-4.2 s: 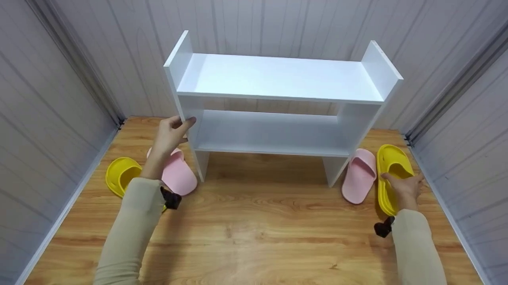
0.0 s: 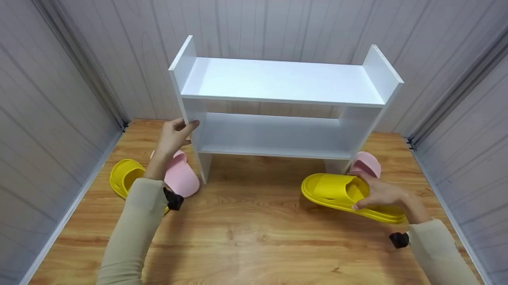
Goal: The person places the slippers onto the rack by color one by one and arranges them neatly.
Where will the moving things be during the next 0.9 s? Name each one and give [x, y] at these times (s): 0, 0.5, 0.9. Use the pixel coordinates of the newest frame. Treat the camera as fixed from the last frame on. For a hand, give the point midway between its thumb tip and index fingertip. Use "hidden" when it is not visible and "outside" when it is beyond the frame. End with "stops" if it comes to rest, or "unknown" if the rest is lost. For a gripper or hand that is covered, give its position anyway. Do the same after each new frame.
yellow slipper: [352, 197] [339, 193] [328, 186]
right hand: [348, 188] [334, 186] [326, 179]

